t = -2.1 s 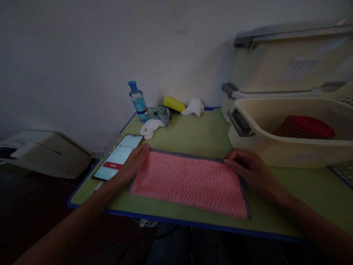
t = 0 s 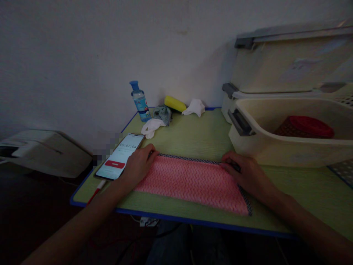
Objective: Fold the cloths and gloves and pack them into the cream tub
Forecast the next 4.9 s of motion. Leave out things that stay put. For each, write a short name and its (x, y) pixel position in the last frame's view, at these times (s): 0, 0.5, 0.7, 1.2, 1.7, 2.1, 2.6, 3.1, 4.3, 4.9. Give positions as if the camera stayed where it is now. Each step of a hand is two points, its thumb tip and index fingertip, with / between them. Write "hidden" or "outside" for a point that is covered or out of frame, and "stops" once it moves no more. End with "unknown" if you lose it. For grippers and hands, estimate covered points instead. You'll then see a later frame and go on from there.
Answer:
left hand: (157, 151)/(155, 155) (155, 151)/(156, 155) (154, 152)/(156, 155) (153, 153)/(153, 156) (153, 153)/(153, 157) (154, 153)/(153, 157) (155, 153)/(154, 157) (162, 155)/(167, 155) (177, 184)/(182, 164) (178, 183)/(182, 161)
right hand: (222, 162)/(222, 166) (223, 162)/(222, 168) (225, 162)/(221, 168) (228, 160)/(226, 166) (227, 162)/(226, 166) (225, 162)/(224, 169) (225, 164)/(218, 170) (219, 167)/(202, 158) (198, 202)/(196, 171) (197, 199)/(196, 169)

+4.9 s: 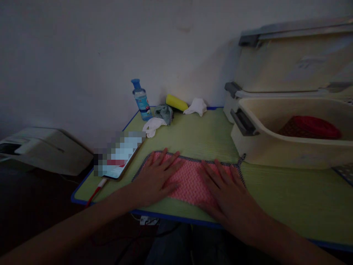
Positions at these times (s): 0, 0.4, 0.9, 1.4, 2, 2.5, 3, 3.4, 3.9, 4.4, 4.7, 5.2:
pink zigzag cloth with checkered trim: (189, 180) (194, 173) (199, 172) (198, 173) (196, 175) (201, 190) (203, 208) (205, 202) (197, 190) (200, 190) (199, 187) (198, 184)
left hand: (180, 183)/(184, 161) (183, 171)/(191, 154) (199, 173)/(192, 150) (195, 171)/(199, 150) (195, 172)/(199, 150) (200, 186)/(207, 160) (215, 229)/(226, 193) (187, 186)/(201, 167) (171, 149)/(177, 154) (177, 163)/(179, 153) (176, 160)/(176, 146) (173, 156)/(175, 143)
right hand: (199, 199)/(198, 169) (201, 199)/(201, 166) (209, 211)/(208, 173) (208, 220)/(200, 195) (235, 209)/(214, 197) (263, 246)/(227, 230) (261, 251)/(220, 243) (221, 190)/(214, 195) (188, 165)/(181, 164) (194, 160)/(192, 165) (196, 156)/(197, 162) (192, 154)/(192, 158)

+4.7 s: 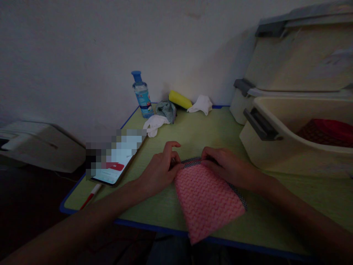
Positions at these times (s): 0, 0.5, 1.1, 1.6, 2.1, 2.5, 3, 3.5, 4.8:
pink zigzag cloth with checkered trim: (207, 197) (205, 192) (203, 189) (200, 189) (203, 162) (211, 164) (207, 162) (204, 162) (197, 157)
left hand: (181, 164)/(181, 149) (177, 159)/(180, 145) (176, 157)/(180, 156) (177, 157)/(179, 161) (176, 155)/(178, 155) (202, 150)/(212, 146) (221, 175)/(215, 149) (219, 180)/(216, 152) (225, 187)/(214, 152)
right hand: (204, 161)/(204, 167) (199, 157)/(198, 161) (199, 156)/(195, 158) (187, 195)/(180, 166) (191, 164)/(194, 143) (207, 150)/(198, 136) (212, 140)/(206, 131) (217, 148)/(210, 139) (220, 151)/(210, 151)

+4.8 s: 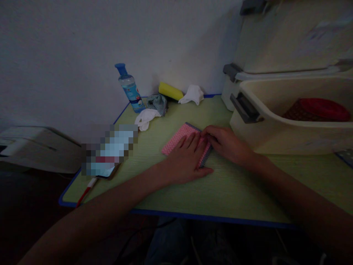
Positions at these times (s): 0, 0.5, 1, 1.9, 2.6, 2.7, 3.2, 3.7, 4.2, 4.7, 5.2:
pink zigzag cloth with checkered trim: (188, 146) (186, 145) (187, 146) (190, 145) (189, 143) (190, 143) (192, 145) (189, 143) (186, 135) stops
left hand: (214, 171)/(205, 140) (207, 154)/(199, 134) (204, 158)/(200, 134) (196, 150)/(187, 132) (196, 150)/(189, 133) (196, 151)/(190, 133) (197, 153)/(192, 135) (196, 148)/(191, 153) (179, 132)/(177, 135) (182, 137)/(183, 123) (181, 136)/(186, 128)
right hand: (209, 138)/(200, 139) (211, 140)/(201, 141) (209, 139)/(204, 144) (197, 140)/(190, 129) (197, 141)/(194, 127) (198, 142)/(195, 126) (198, 143)/(197, 130) (201, 138)/(199, 135) (196, 154)/(197, 150) (194, 140)/(189, 127) (196, 155)/(188, 136)

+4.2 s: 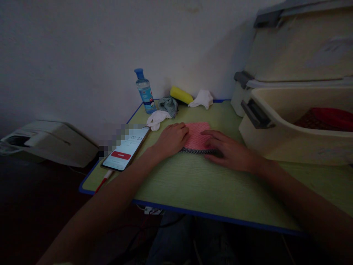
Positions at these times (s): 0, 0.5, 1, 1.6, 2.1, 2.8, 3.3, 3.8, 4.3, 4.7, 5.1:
pink zigzag cloth with checkered trim: (196, 137) (197, 138) (198, 137) (197, 136) (198, 135) (198, 134) (199, 135) (197, 157) (197, 155) stops
left hand: (190, 134)/(187, 136) (192, 138)/(193, 126) (191, 138)/(196, 130) (197, 153)/(197, 147) (194, 146)/(197, 144) (190, 144)/(191, 142) (188, 138)/(189, 141) (187, 158)/(186, 161) (188, 147)/(187, 149) (188, 144)/(188, 146) (188, 142)/(189, 145)
right hand: (205, 156)/(206, 152) (204, 142)/(198, 130) (205, 156)/(198, 138) (214, 151)/(208, 151) (214, 147)/(209, 145) (206, 146)/(204, 146) (209, 144)/(207, 145) (205, 155)/(211, 161) (207, 148)/(212, 154) (206, 146)/(209, 151) (207, 146)/(208, 150)

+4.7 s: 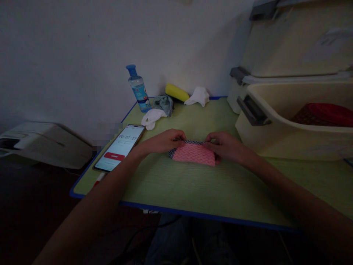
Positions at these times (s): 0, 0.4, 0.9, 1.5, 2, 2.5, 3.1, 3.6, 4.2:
pink zigzag cloth with checkered trim: (193, 153) (193, 152) (193, 153) (194, 152) (192, 151) (192, 152) (193, 154) (193, 154) (199, 139)
left hand: (184, 143)/(184, 145) (184, 141)/(185, 144) (186, 142)/(185, 144) (186, 140)/(186, 142) (186, 142)/(179, 139) (187, 142)/(178, 139) (208, 156)/(201, 137) (209, 157)/(202, 138) (194, 140)/(187, 117)
right hand: (203, 144)/(205, 149) (204, 144)/(204, 149) (203, 146)/(207, 148) (205, 143)/(202, 143) (207, 145)/(205, 148) (203, 149)/(201, 146) (204, 153)/(202, 147) (204, 153)/(204, 147) (210, 139)/(213, 138)

